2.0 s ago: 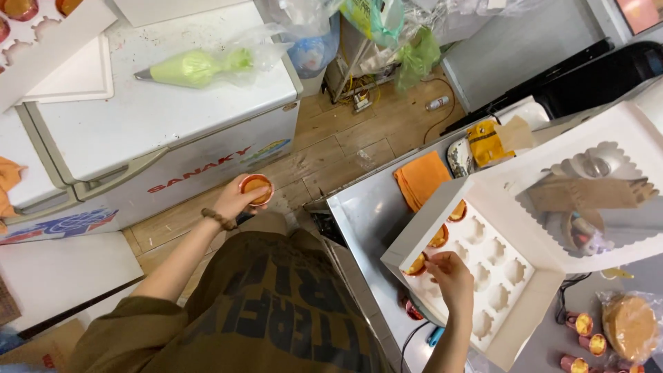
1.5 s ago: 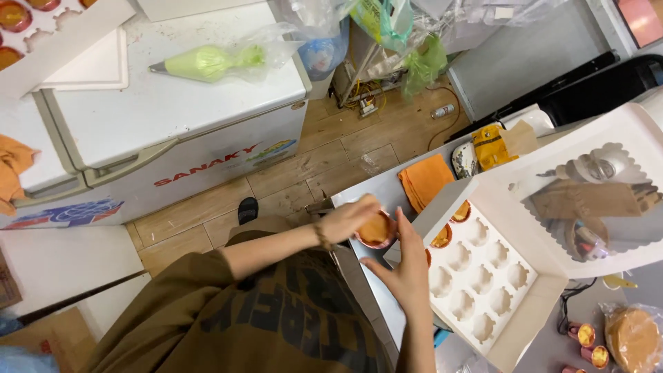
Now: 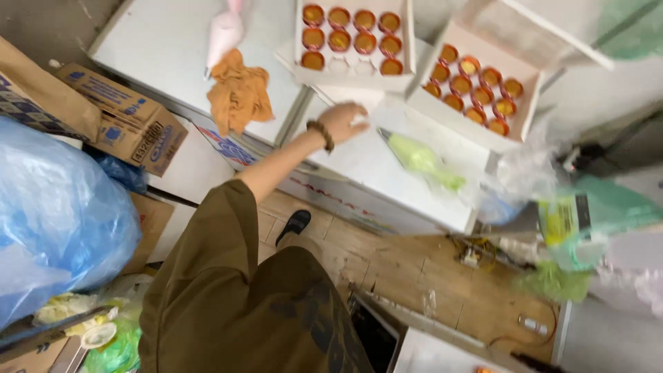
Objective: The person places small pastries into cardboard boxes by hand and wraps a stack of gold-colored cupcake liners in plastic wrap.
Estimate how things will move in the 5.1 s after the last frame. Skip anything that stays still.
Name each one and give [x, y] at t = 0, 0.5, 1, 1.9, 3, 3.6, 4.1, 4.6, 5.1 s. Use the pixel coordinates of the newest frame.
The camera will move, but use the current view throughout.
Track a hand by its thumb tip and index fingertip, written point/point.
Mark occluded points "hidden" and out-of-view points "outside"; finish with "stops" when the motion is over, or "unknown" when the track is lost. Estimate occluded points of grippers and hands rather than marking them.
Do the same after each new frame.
pastry in red foil cup: [313, 38] [345, 77] [383, 124] [355, 226] [364, 269] outside outside outside outside
pastry in red foil cup: [312, 62] [312, 62] [312, 62] [342, 101] [387, 236] outside outside outside outside
pastry in red foil cup: [313, 15] [313, 15] [313, 15] [313, 15] [330, 32] [460, 275] outside outside outside
left hand: [365, 128]/[363, 117] [332, 85]/[326, 80] [379, 156]/[382, 149] [339, 121]/[350, 110] [324, 50]/[322, 19] [413, 269]/[431, 257] outside/[444, 362] outside outside

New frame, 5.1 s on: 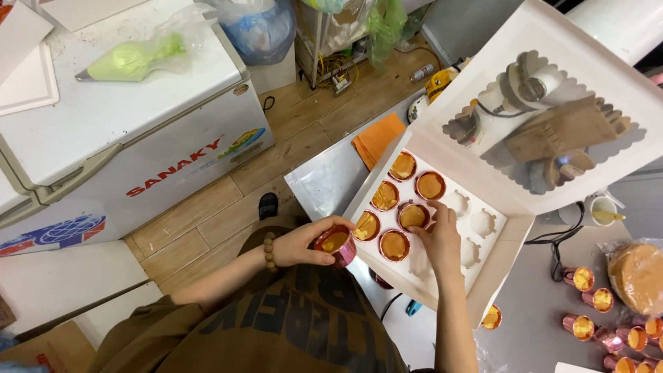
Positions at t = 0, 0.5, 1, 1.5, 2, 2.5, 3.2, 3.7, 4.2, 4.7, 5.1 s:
pastry in red foil cup: [335, 243] [405, 258] [427, 265] [426, 261] [425, 262] [451, 251] [501, 268] [423, 254] [166, 203] outside [27, 103]
left hand: [333, 263]/[354, 229] [386, 281]/[400, 231] [373, 231]/[369, 187] [368, 226]/[358, 184] [365, 226]/[360, 184] [356, 226]/[349, 186] [404, 237]/[432, 212] [377, 267]/[395, 220] [189, 192]/[200, 182] outside [41, 99]/[37, 91]
right hand: [412, 227]/[428, 203] [405, 261]/[411, 232] [432, 267]/[438, 254] [410, 266]/[436, 250] [438, 261]/[443, 259] [465, 255]/[467, 246] [520, 278]/[525, 269] [446, 256]/[446, 244] [228, 232]/[225, 205] [165, 195]/[164, 174] [172, 185]/[169, 167]

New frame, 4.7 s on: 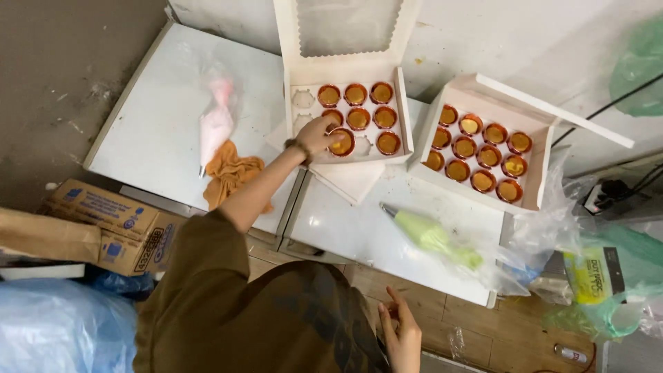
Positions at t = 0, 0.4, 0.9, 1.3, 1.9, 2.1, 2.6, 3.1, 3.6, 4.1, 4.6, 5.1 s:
pastry in red foil cup: [341, 142] [336, 137] [344, 120] [368, 128] [368, 123] [368, 123] [368, 123] [368, 123] [368, 123] [368, 123] [368, 123] hidden
pastry in red foil cup: [331, 118] [331, 118] [331, 118] [331, 118] [331, 118] [342, 94] [342, 101] [388, 230] [380, 245] [383, 250] [392, 279] outside
pastry in red foil cup: [328, 95] [328, 95] [328, 95] [328, 95] [328, 95] [328, 95] [328, 95] [328, 95] [332, 84] [371, 96] [415, 246] [487, 335]
left hand: [344, 135]/[339, 125] [336, 134]/[338, 127] [343, 142]/[350, 123] [371, 134]/[370, 134] [345, 122]/[337, 95] [346, 124]/[338, 98] [343, 123]/[339, 97] [372, 245]/[410, 223] [340, 99]/[331, 74] [372, 116]/[376, 87] [405, 264]/[419, 233] [452, 333]/[474, 303]
right hand: [383, 308]/[391, 289] [379, 286]/[386, 268] [376, 288]/[383, 271] [372, 285]/[380, 269] [370, 290]/[380, 274] [370, 289]/[379, 274] [368, 289]/[377, 271] [404, 243]/[402, 230] [392, 247]/[386, 239] [401, 251]/[387, 241] [393, 274]/[393, 265] outside

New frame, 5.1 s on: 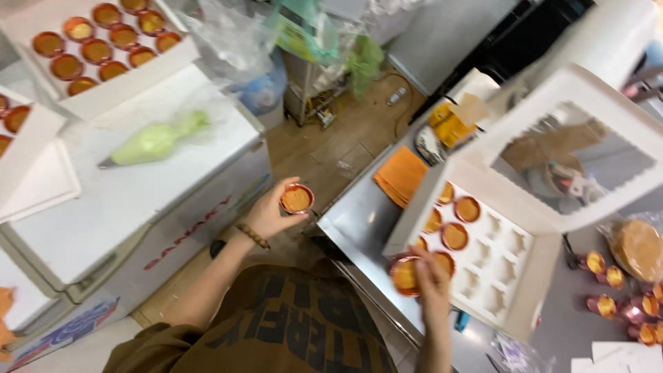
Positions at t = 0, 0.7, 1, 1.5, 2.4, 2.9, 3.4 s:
pastry in red foil cup: [408, 275] [486, 255] [485, 247] stops
pastry in red foil cup: [296, 198] [418, 281] [425, 281] [474, 285] [477, 274] stops
white cardboard cupcake box with window lid: [468, 247] [468, 247] [468, 247] [468, 247] [468, 247] [485, 236] [502, 227]
left hand: [306, 217]/[297, 180] [411, 297]/[418, 249] [419, 301]/[430, 254] [464, 285]/[486, 278] [435, 254]/[441, 238] [414, 252]/[422, 228] [423, 258]/[432, 235]
right hand: [421, 259]/[412, 249] [487, 244]/[488, 239] [483, 255]/[492, 238] [506, 263]/[525, 246] [561, 258]/[558, 253] [556, 275]/[556, 273] [572, 305]/[578, 304]

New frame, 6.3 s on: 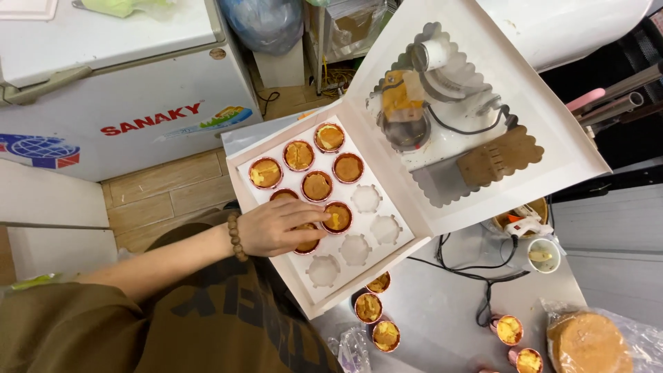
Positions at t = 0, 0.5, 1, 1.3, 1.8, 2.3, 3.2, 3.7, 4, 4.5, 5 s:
pastry in red foil cup: hidden hidden [140, 179] outside outside outside outside outside outside outside outside
pastry in red foil cup: hidden hidden [146, 233] [35, 179] outside outside outside outside outside outside outside
white cardboard cupcake box with window lid: [327, 205] [342, 199] [342, 199] [342, 199] [342, 199] hidden hidden hidden hidden hidden hidden
left hand: [305, 237]/[322, 231] [316, 266]/[333, 257] [204, 181]/[246, 183] [80, 130]/[130, 144] [46, 89]/[99, 97] [69, 55]/[73, 44] outside outside outside outside outside

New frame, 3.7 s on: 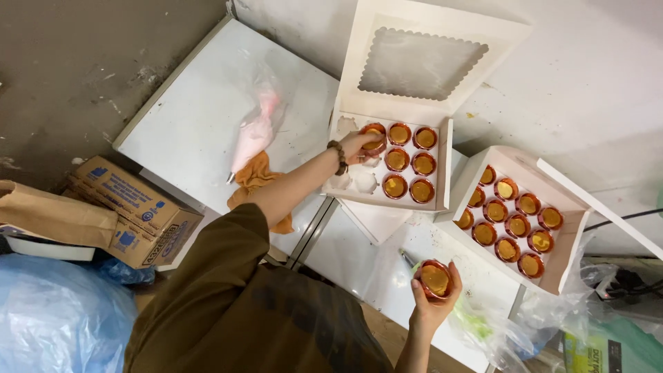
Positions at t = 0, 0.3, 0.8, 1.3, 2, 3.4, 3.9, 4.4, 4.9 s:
pastry in red foil cup: [372, 138] [380, 124] [377, 129] [380, 144] stops
pastry in red foil cup: [434, 280] [421, 271] [411, 262] [407, 264] [386, 267] [388, 291] [393, 245] [362, 275] [364, 271]
left hand: [381, 134]/[384, 138] [391, 122]/[382, 129] [380, 127]/[367, 114] [392, 158]/[382, 146] [394, 266]/[399, 253] [390, 277]/[396, 247] [391, 245]/[399, 215] [349, 273]/[367, 259] [352, 300]/[377, 283]
right hand: [414, 280]/[452, 266] [397, 279]/[431, 265] [387, 276]/[412, 260] [381, 273]/[423, 256] [369, 267]/[418, 250] [409, 277]/[403, 257] [419, 292]/[414, 268] [390, 318]/[385, 305] [377, 370]/[375, 356]

